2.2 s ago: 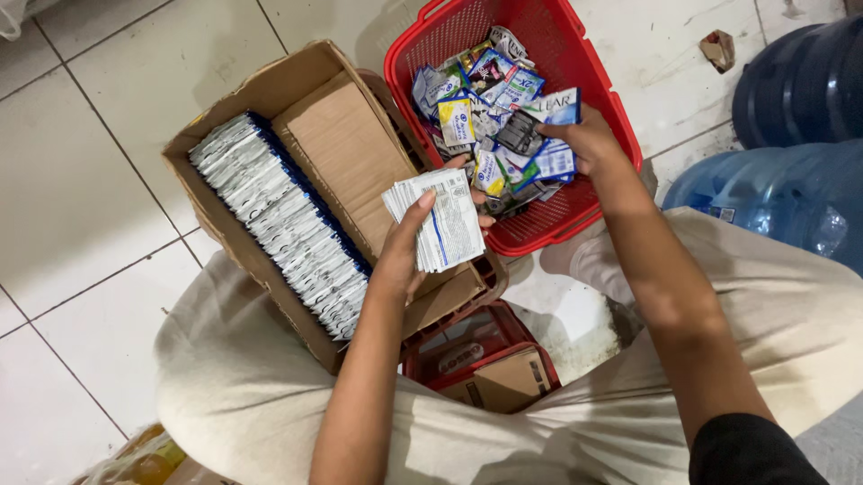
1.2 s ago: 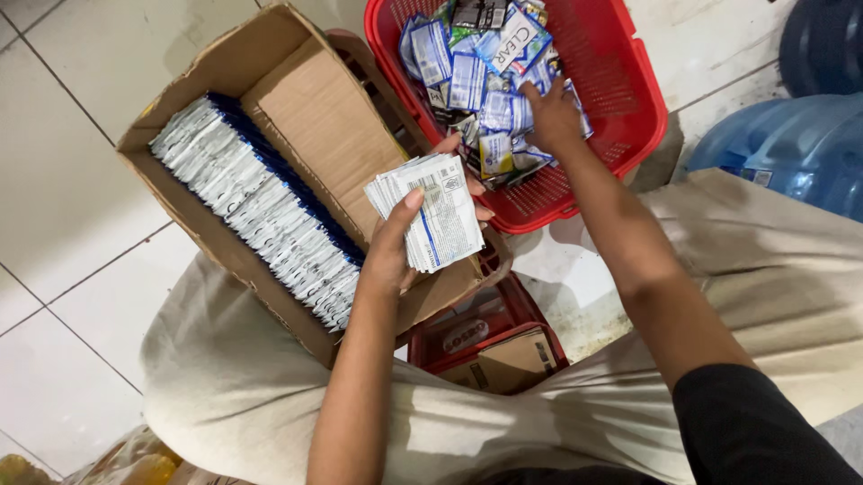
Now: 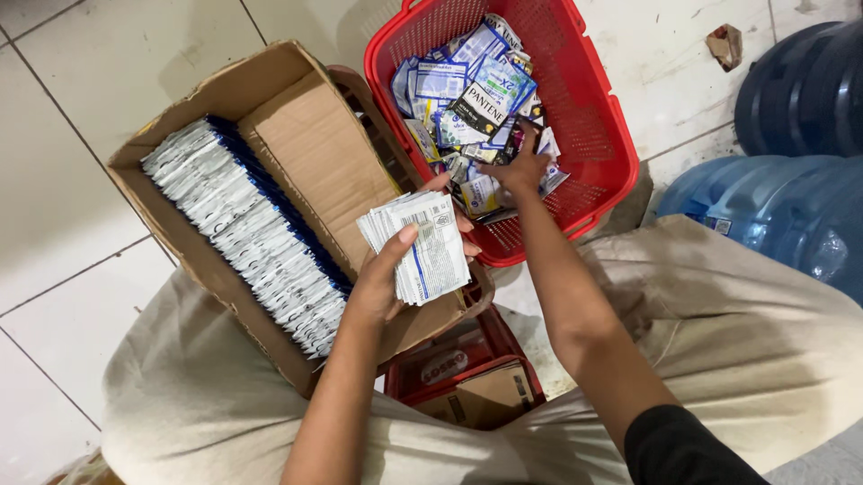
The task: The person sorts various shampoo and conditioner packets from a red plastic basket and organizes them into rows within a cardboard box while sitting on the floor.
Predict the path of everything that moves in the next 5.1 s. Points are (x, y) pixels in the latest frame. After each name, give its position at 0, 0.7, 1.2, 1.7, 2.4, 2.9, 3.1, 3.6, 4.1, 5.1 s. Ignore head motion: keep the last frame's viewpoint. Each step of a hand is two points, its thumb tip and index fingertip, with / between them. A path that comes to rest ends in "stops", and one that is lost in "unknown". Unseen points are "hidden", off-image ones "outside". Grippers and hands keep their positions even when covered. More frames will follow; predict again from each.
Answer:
thick stack of blue and white Pantene sachets: (421, 247) (411, 254) (415, 251) (417, 247) (449, 273) (410, 274) (403, 263) (342, 236) (290, 146) (283, 141)
left hand: (415, 227)/(444, 180) (405, 238)/(431, 186) (408, 235)/(437, 187) (406, 230)/(436, 185) (430, 244)/(469, 218) (354, 249)/(398, 214) (350, 246)/(373, 215) (316, 255)/(344, 217) (291, 223)/(278, 194) (222, 186)/(252, 143)
right hand: (481, 171)/(528, 123) (491, 86)/(502, 57) (462, 169)/(507, 142) (481, 162)/(504, 136) (484, 352)/(471, 235) (402, 337)/(402, 254) (395, 304)/(399, 244) (368, 260)/(337, 207) (328, 154)/(271, 118) (316, 160)/(276, 116)

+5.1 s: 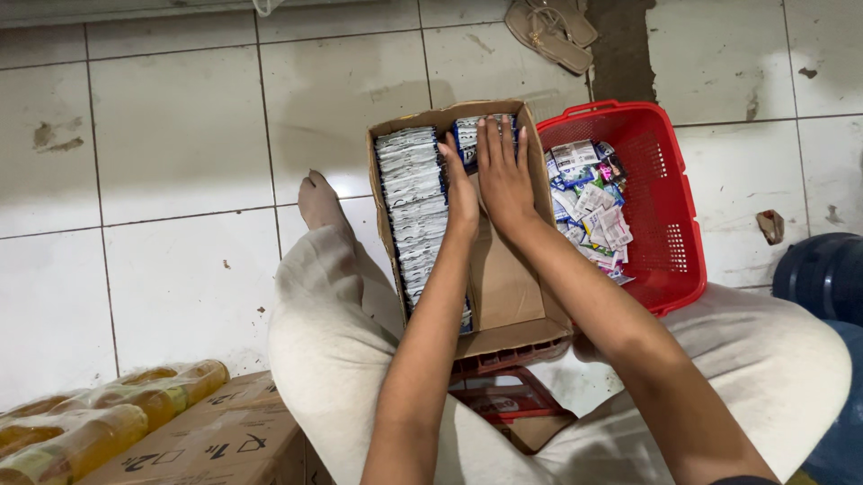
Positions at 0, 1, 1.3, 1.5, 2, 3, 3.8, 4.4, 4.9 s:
thick stack of blue and white Pantene sachets: (483, 139) (490, 139) (500, 137) (500, 137) (496, 137) (500, 136) (501, 128) stops
left hand: (441, 147)/(448, 133) (439, 148)/(456, 130) (448, 135)/(464, 127) (444, 136)/(462, 127) (445, 140)/(456, 130) (455, 150)/(458, 130) (642, 217)/(646, 192) (624, 210)/(629, 194) (625, 198)/(629, 187)
right hand: (488, 164)/(487, 121) (481, 169)/(483, 126) (497, 202)/(498, 169) (493, 190)/(503, 154) (485, 185)/(511, 157) (496, 176)/(515, 158) (714, 222)/(708, 207) (561, 206)/(563, 160) (570, 240)/(572, 209)

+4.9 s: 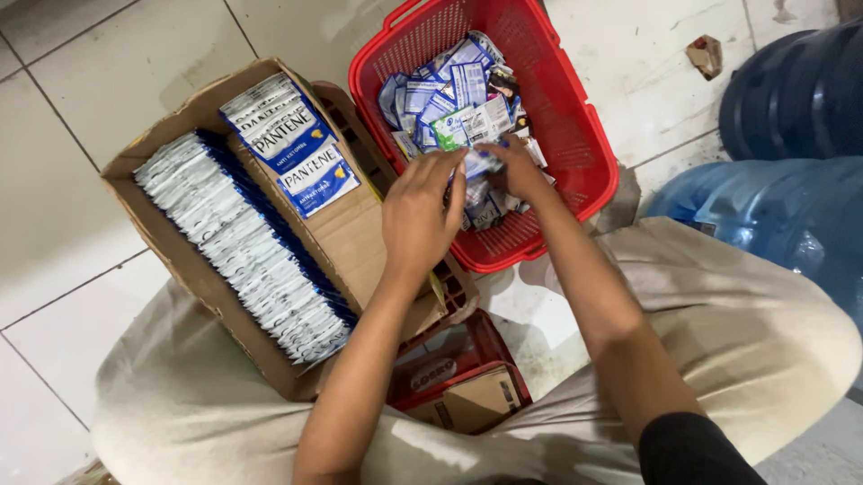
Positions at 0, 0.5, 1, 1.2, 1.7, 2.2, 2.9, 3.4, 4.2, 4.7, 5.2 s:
thin bunch of blue-edged white sachets: hidden hidden hidden hidden (482, 241) (414, 248) (405, 251) (407, 252) (457, 263) (474, 276) (443, 254)
single blue-edged white sachet: hidden hidden hidden hidden hidden hidden hidden (479, 180) (526, 202) (471, 272) hidden
left hand: (461, 171)/(462, 154) (468, 168)/(468, 148) (483, 179)/(485, 158) (506, 205)/(501, 173) (475, 203)/(500, 185) (416, 221)/(445, 202) (410, 215)/(431, 201) (418, 226)/(430, 198) (414, 216)/(487, 209) (480, 243)/(491, 226) (461, 229)/(481, 220)
right hand: (489, 183)/(479, 148) (473, 152)/(495, 108) (523, 149)/(515, 135) (565, 144)/(552, 128) (514, 291)/(508, 239) (514, 199)/(501, 185) (519, 197)/(483, 169) (504, 209)/(486, 188) (567, 235)/(562, 213) (476, 339)/(451, 236) (579, 212)/(603, 146)

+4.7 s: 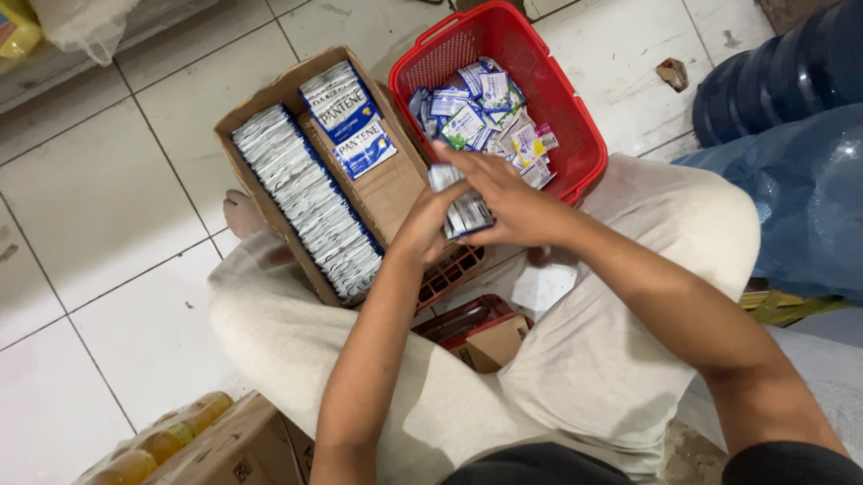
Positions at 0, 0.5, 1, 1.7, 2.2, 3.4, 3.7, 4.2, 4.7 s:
thin bunch of blue-edged white sachets: (461, 199) (438, 195) (430, 194) (432, 174) stops
left hand: (466, 179)/(476, 172) (452, 173)/(468, 167) (442, 165)/(450, 160) (442, 148)/(454, 132) (439, 142)/(457, 129) (446, 145)/(460, 132) (439, 147)/(455, 131) (445, 150)/(460, 137) (441, 144)/(459, 133)
right hand: (463, 248)/(440, 144) (546, 159)/(560, 105) (525, 203)/(533, 177) (459, 143)/(474, 97) (458, 160)/(454, 124) (445, 144)/(447, 126) (468, 160)/(467, 145) (426, 143)/(436, 103) (470, 157)/(473, 137)

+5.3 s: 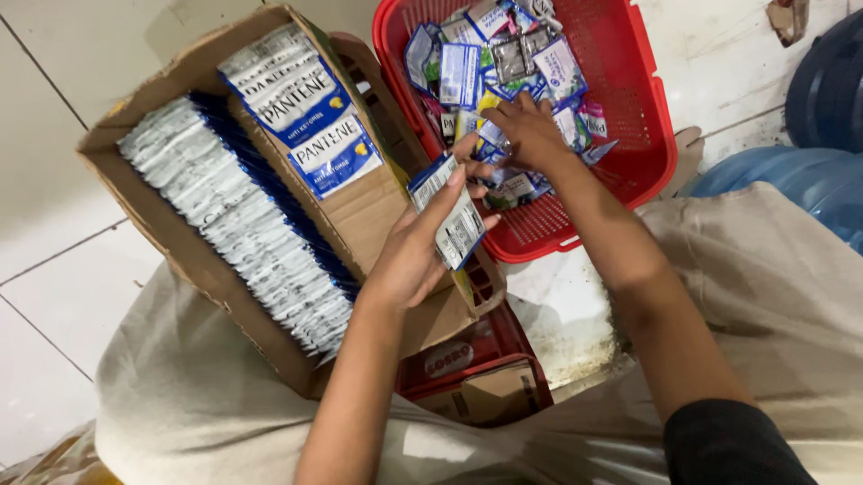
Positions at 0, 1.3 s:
right hand: (503, 170)/(485, 116) (522, 141)/(552, 95)

